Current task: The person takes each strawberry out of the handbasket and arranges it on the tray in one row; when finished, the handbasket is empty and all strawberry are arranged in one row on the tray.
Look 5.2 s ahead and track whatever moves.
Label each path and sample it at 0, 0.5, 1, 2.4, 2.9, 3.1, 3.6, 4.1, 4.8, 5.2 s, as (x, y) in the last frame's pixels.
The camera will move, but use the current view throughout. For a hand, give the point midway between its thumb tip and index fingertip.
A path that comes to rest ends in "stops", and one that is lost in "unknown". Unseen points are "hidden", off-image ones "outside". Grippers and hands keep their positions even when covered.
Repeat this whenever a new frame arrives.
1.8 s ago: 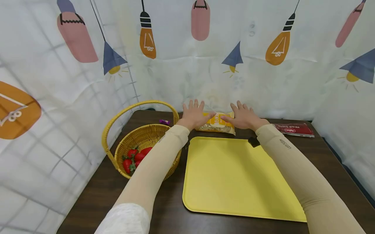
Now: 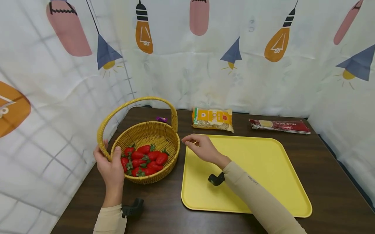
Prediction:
red strawberry: (162, 158) (162, 158) (162, 158) (162, 158) (161, 167) (157, 166) (161, 152) (186, 143) (195, 145) (194, 150)
left hand: (101, 145) (109, 139) (108, 142) (107, 144) stops
right hand: (178, 143) (154, 141) (146, 145) (156, 167) (155, 170) (150, 167) (157, 151) (181, 142) (190, 143) (189, 146)

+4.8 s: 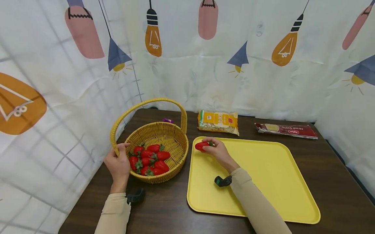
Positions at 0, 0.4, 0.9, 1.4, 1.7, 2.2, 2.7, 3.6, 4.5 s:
red strawberry: (202, 146) (200, 152) (201, 154) (201, 157) (199, 157) (197, 155) stops
right hand: (196, 145) (195, 148) (195, 149) (193, 153) (192, 153) (191, 153) (195, 148) (169, 146) (148, 160)

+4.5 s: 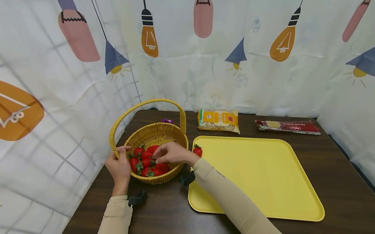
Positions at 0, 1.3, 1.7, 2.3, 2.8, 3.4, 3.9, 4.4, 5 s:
red strawberry: (162, 167) (159, 168) (159, 164) (164, 157) (187, 154) (203, 153) (210, 151) (209, 154) (208, 154)
right hand: (148, 161) (150, 172) (149, 163) (156, 155) (181, 150) (197, 150) (203, 148) (203, 151) (203, 152)

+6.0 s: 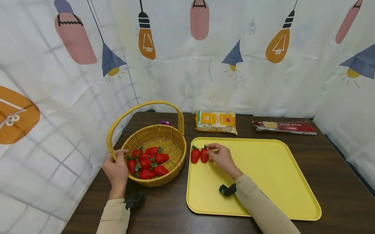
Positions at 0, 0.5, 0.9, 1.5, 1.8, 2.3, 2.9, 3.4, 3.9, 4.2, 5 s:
red strawberry: (161, 170) (161, 170) (161, 170) (161, 170) (161, 170) (161, 170) (161, 170) (159, 174) (160, 173) (160, 166) (167, 152)
right hand: (201, 151) (200, 146) (180, 145) (155, 150) (150, 157) (150, 166) (150, 172) (152, 176) (151, 176) (148, 168) (158, 151)

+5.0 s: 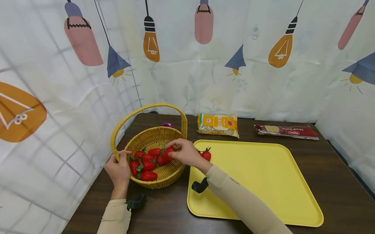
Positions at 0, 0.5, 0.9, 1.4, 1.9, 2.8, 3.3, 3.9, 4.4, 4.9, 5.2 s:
red strawberry: (169, 153) (186, 151) (198, 153) (209, 154) (215, 154) (218, 158) stops
right hand: (161, 152) (178, 149) (191, 150) (202, 152) (208, 150) (211, 154) (211, 155) (211, 156) (214, 152) (209, 148) (193, 151)

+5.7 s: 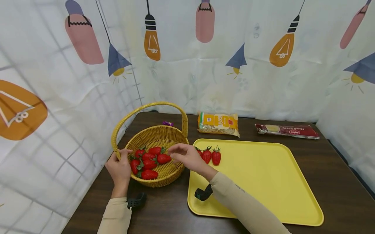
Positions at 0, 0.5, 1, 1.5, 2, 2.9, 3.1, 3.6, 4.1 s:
red strawberry: (149, 174) (149, 174) (149, 174) (149, 174) (149, 174) (146, 176) (147, 177) (150, 175) (155, 162)
right hand: (163, 154) (147, 164) (144, 169) (143, 177) (142, 179) (139, 178) (139, 180) (140, 178) (146, 166)

